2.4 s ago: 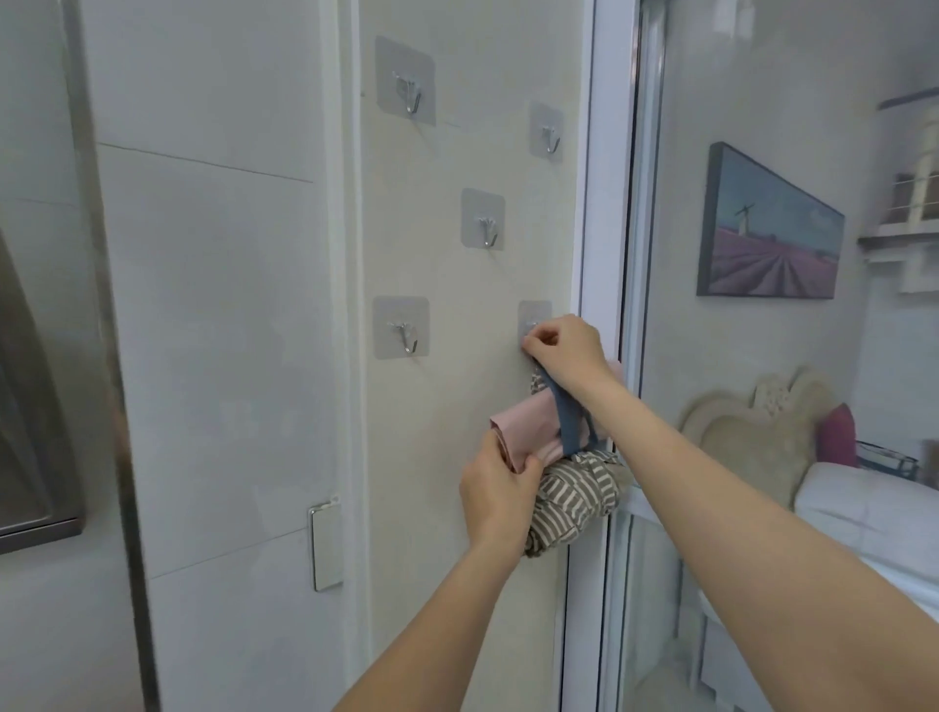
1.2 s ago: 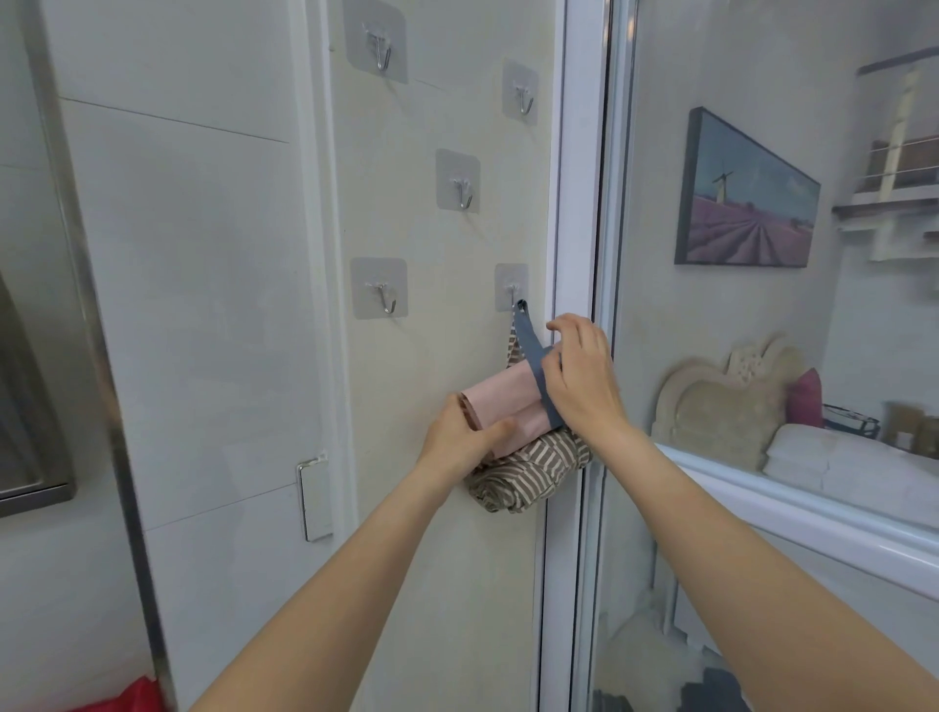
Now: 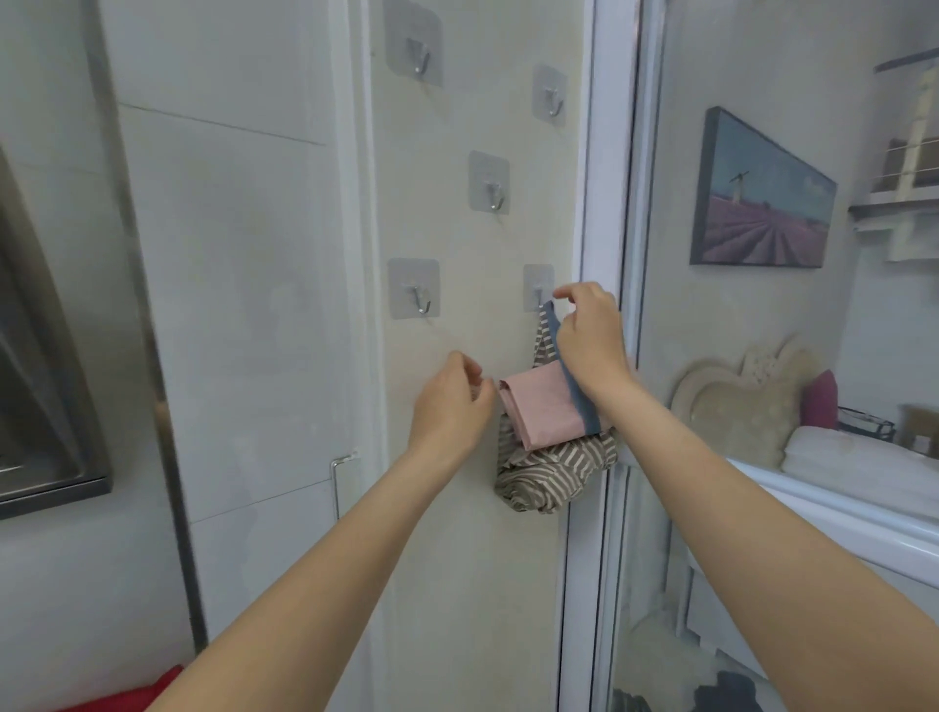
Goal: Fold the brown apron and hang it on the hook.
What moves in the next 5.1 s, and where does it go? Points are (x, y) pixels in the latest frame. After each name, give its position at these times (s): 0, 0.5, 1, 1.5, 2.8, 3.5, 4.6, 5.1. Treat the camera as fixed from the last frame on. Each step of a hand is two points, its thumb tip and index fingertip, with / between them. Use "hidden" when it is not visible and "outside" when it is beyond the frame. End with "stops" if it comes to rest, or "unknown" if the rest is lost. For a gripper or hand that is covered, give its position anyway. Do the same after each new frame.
left hand: (486, 375)/(476, 369) outside outside unknown
right hand: (582, 313)/(560, 289) (55, 625)/(15, 651) outside outside unknown

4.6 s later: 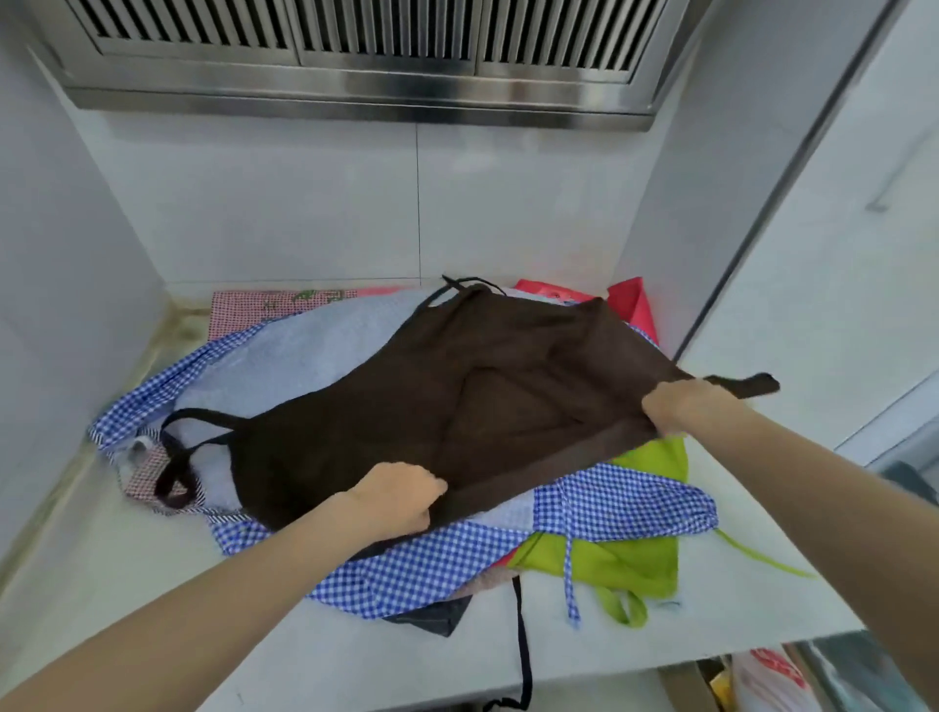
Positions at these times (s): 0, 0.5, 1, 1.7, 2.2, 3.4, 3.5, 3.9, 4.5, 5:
brown apron: (477, 411) (495, 432) (487, 424) (491, 418) (473, 438) (474, 473) (473, 472) (470, 483) (490, 450) (481, 446)
left hand: (432, 502)/(434, 494) (352, 602)/(363, 503) (327, 485)/(336, 476) (275, 428)/(282, 413) (53, 346)/(88, 323) (414, 487)/(410, 491) (407, 481)/(403, 491) (400, 495)/(386, 493) (492, 348)/(500, 302) (444, 341)/(448, 340)
right hand: (632, 395)/(624, 377) (445, 520)/(425, 456) (427, 519)/(415, 480) (340, 434)/(344, 444) (316, 546)/(310, 550) (575, 334)/(566, 336) (592, 275)/(582, 273) (624, 486)/(616, 468) (519, 343)/(512, 330) (618, 364)/(607, 371)

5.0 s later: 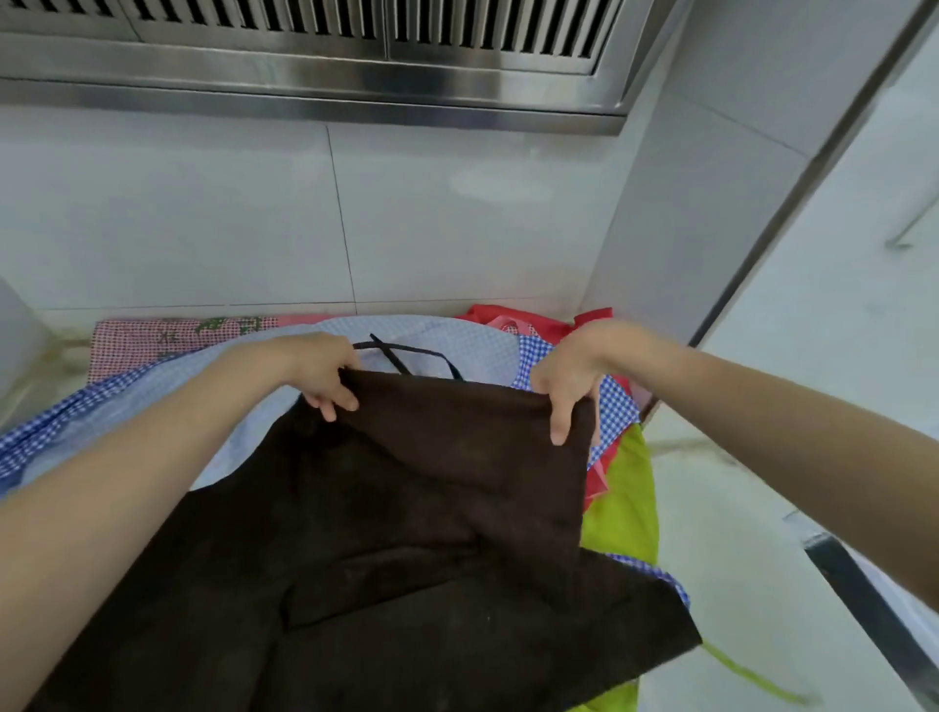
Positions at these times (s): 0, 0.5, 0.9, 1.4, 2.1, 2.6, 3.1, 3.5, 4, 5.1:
brown apron: (389, 551) (407, 572) (386, 603) (390, 628) (388, 610) (354, 626) (358, 621) (373, 615) (376, 606) (399, 589)
left hand: (352, 404)/(358, 402) (302, 419)/(302, 426) (328, 556)/(341, 532) (413, 565)/(441, 518) (367, 628)/(359, 629) (350, 558)/(336, 530) (325, 573)/(316, 578) (326, 501)/(337, 464) (284, 476)/(282, 479) (345, 456)/(341, 461)
right hand: (567, 442)/(557, 443) (642, 357)/(618, 341) (627, 494)/(612, 486) (550, 584)/(556, 582) (610, 580)/(599, 566) (359, 522)/(318, 519) (545, 465)/(564, 479) (524, 463)/(518, 452) (560, 446)/(562, 436) (594, 404)/(595, 404)

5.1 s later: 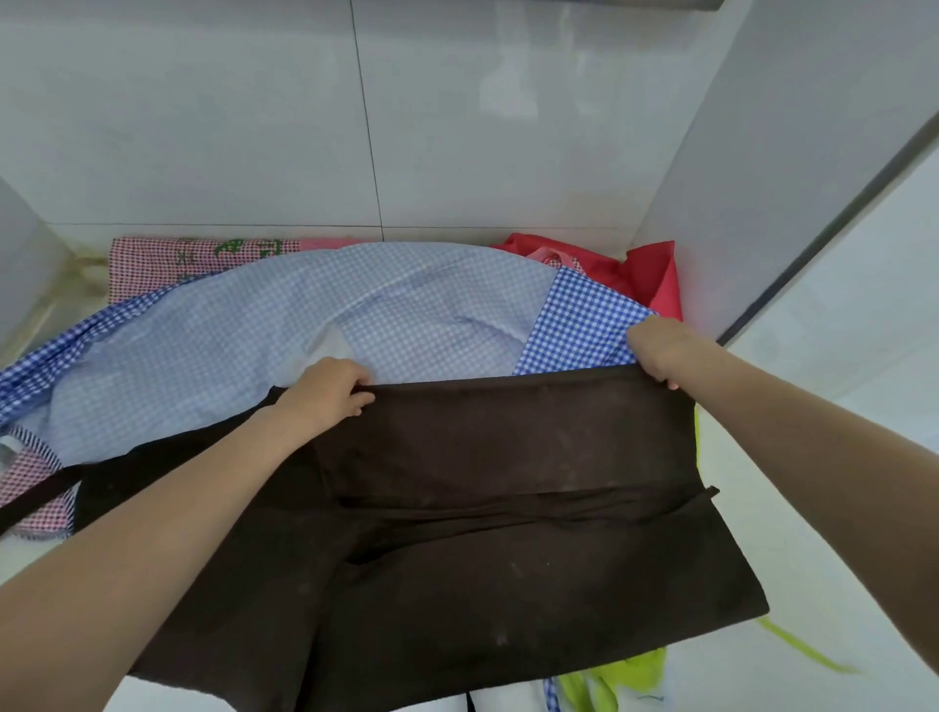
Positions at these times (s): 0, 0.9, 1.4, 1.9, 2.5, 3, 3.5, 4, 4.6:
brown apron: (425, 529) (415, 619) (422, 616) (446, 618) (482, 600) (428, 592) (366, 622) (328, 659) (306, 640)
left hand: (372, 393)/(368, 398) outside outside (392, 707)/(375, 705) (320, 648)/(329, 633) (39, 673)/(18, 617) (73, 698)/(72, 653) (81, 690)/(68, 654) (95, 551)/(107, 517)
right hand: (645, 352)/(645, 352) (743, 567)/(718, 533) (734, 621)/(705, 592) (541, 662)/(551, 667) (368, 692)/(296, 592) (336, 687)/(294, 563) (133, 613)/(147, 575) (140, 578)/(160, 562) (116, 554)/(113, 551)

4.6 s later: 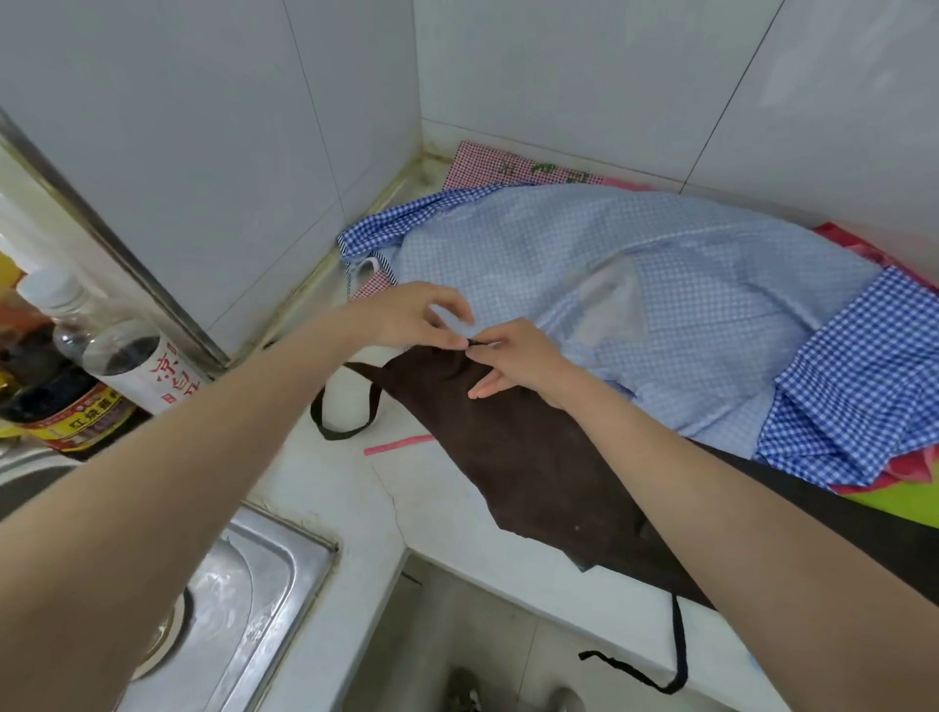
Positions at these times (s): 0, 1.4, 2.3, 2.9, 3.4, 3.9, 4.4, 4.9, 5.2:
brown apron: (580, 477) (598, 402) (593, 423) (637, 466) (638, 462) (619, 430) (607, 432) (605, 431) (588, 422)
left hand: (465, 341)/(470, 323) (516, 318)/(531, 292) (569, 484)/(588, 461) (657, 676)/(698, 638) (690, 667)/(694, 631) (672, 615)/(652, 593) (679, 590)/(666, 576) (619, 547)/(614, 614) (705, 641)/(670, 547)
right hand: (469, 352)/(459, 351) (553, 308)/(544, 305) (604, 555)/(609, 553) (782, 608)/(786, 595) (836, 577)/(762, 568) (753, 557)/(722, 521) (712, 511)/(699, 530) (697, 502)/(733, 528) (714, 514)/(695, 485)

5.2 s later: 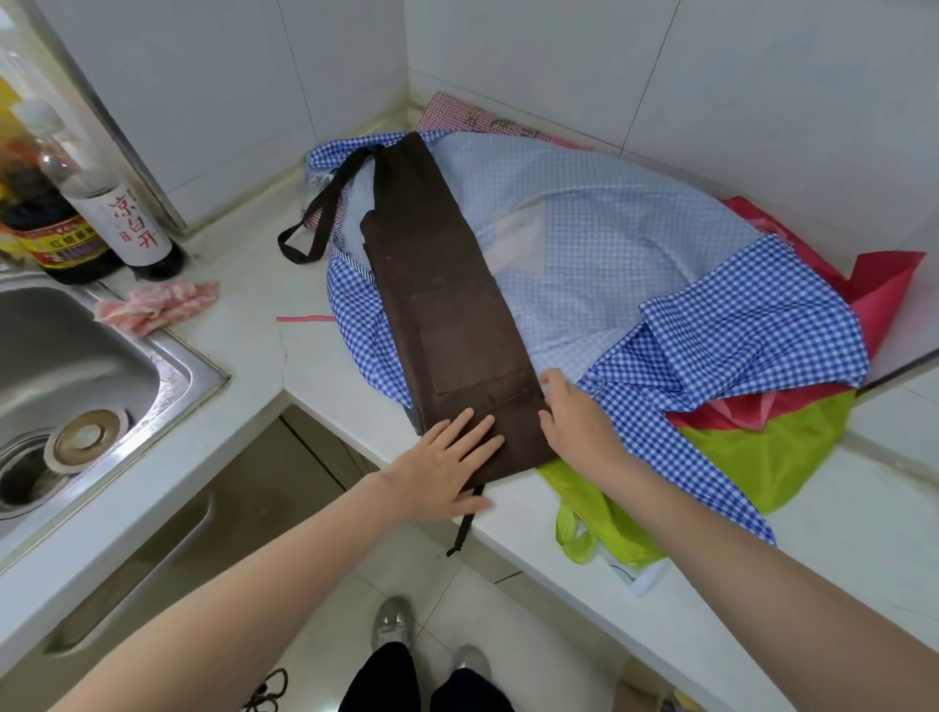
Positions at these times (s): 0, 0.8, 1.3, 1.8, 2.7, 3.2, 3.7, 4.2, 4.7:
brown apron: (448, 311) (439, 291) (437, 288) (435, 285) (414, 264) (408, 271) (403, 263) (397, 259) (398, 250)
left hand: (496, 499)/(500, 432) (424, 405)/(406, 425) (468, 412)/(456, 363) (419, 408)/(426, 355) (404, 348)/(425, 306) (381, 379)/(397, 317) (354, 296)/(340, 293) (369, 329)/(386, 281) (356, 252)/(352, 259)
right hand: (546, 413)/(539, 388) (518, 355)/(527, 373) (505, 353)/(516, 362) (519, 408)/(486, 345) (464, 311)/(482, 338) (480, 365)/(445, 311) (433, 296)/(445, 306) (447, 315)/(427, 274) (434, 260)/(446, 266)

